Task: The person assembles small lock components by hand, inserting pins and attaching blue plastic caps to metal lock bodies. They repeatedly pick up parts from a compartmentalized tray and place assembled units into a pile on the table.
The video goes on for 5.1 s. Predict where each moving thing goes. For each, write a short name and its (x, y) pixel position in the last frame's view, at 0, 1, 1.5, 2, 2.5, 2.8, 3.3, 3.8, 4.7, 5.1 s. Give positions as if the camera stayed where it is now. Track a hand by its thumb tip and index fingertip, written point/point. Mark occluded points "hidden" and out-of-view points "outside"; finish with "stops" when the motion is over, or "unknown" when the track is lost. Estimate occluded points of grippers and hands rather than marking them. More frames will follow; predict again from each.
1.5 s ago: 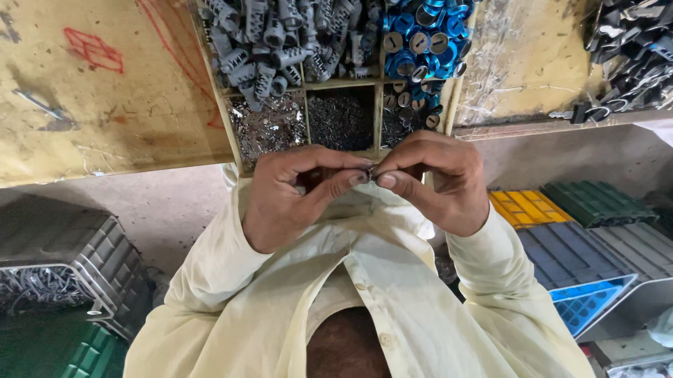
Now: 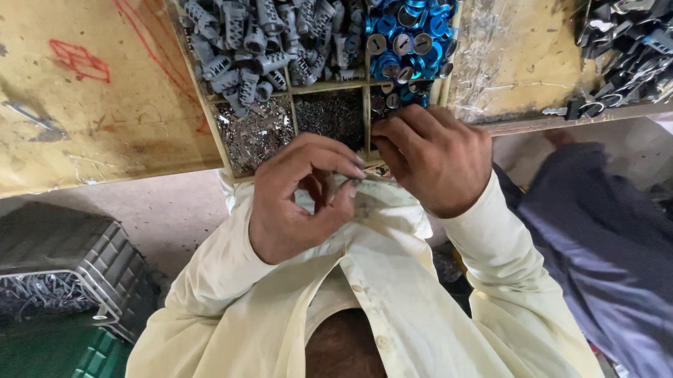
grey lock cylinder: hidden hidden hidden hidden (380, 188) (361, 184) (367, 171) (332, 169) (378, 230) (396, 192)
blue lock cap: hidden hidden hidden hidden hidden hidden hidden hidden (386, 233) (407, 196)
small metal lock shutter: (357, 176) (399, 163) (372, 161) (291, 166) (351, 191) hidden hidden hidden hidden hidden
left hand: (347, 189)/(346, 171) (387, 168)/(398, 166) (366, 176)/(370, 167) (295, 178)/(292, 163) (340, 203)/(337, 189) (347, 197)/(332, 184) (359, 197)/(349, 172) (333, 196)/(340, 173) (375, 247)/(395, 220) (403, 208)/(415, 180)
right hand: (387, 137)/(389, 132) (408, 170)/(426, 166) (374, 171)/(390, 174) (347, 47)/(351, 15) (376, 191)/(386, 176) (371, 180)/(370, 173) (376, 176)/(384, 167) (392, 138)/(398, 127) (397, 234)/(395, 206) (590, 62)/(638, 44)

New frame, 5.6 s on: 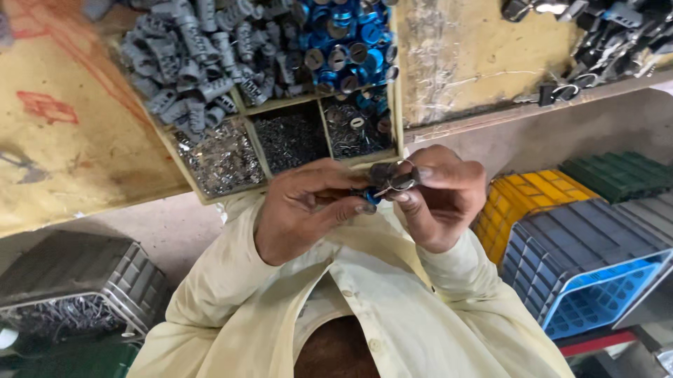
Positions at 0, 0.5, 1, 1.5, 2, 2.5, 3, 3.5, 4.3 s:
grey lock cylinder: (373, 195) (381, 188) (389, 181) (442, 107) stops
blue lock cap: (371, 195) (356, 215) (403, 180) (433, 101) stops
black-headed keys on a ring: (391, 178) (339, 193) (421, 162) (425, 82) stops
small metal lock shutter: hidden hidden hidden hidden hidden (241, 184) (271, 184) (322, 183) (282, 183)
left hand: (358, 207)/(369, 183) (339, 218)/(353, 202) (317, 223)/(318, 192) (232, 179)/(219, 169) (237, 182)/(226, 173) (239, 195)/(223, 182) (265, 196)/(264, 177) (301, 194)/(307, 173) (279, 194)/(277, 180)
right hand: (399, 193)/(424, 174) (380, 217)/(385, 198) (404, 179)/(428, 153) (319, 153)/(315, 147) (294, 167)/(285, 159) (285, 169)/(277, 163) (325, 170)/(332, 163) (344, 174)/(340, 174) (332, 145)/(331, 138)

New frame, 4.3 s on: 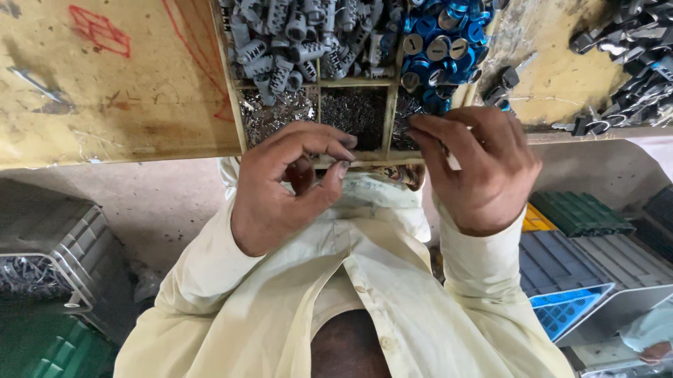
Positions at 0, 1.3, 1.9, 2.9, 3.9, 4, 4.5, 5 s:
grey lock cylinder: hidden hidden hidden (371, 180) (351, 171) (351, 160) (396, 176) (379, 218)
blue lock cap: hidden hidden hidden hidden hidden hidden (401, 168) (388, 221)
small metal lock shutter: (348, 162) (408, 161) (324, 165) hidden hidden hidden hidden hidden
left hand: (342, 173)/(342, 157) (397, 164)/(407, 157) (318, 173)/(322, 164) (357, 195)/(341, 178) (349, 189)/(358, 163) (348, 184)/(353, 156) (390, 194)/(404, 156) (376, 234)/(388, 220)
right hand: (401, 133)/(408, 126) (411, 171)/(429, 169) (364, 120)/(361, 103) (383, 177)/(376, 164) (407, 148)/(412, 147) (425, 108)/(428, 99) (411, 176)/(425, 164) (398, 219)/(398, 209)

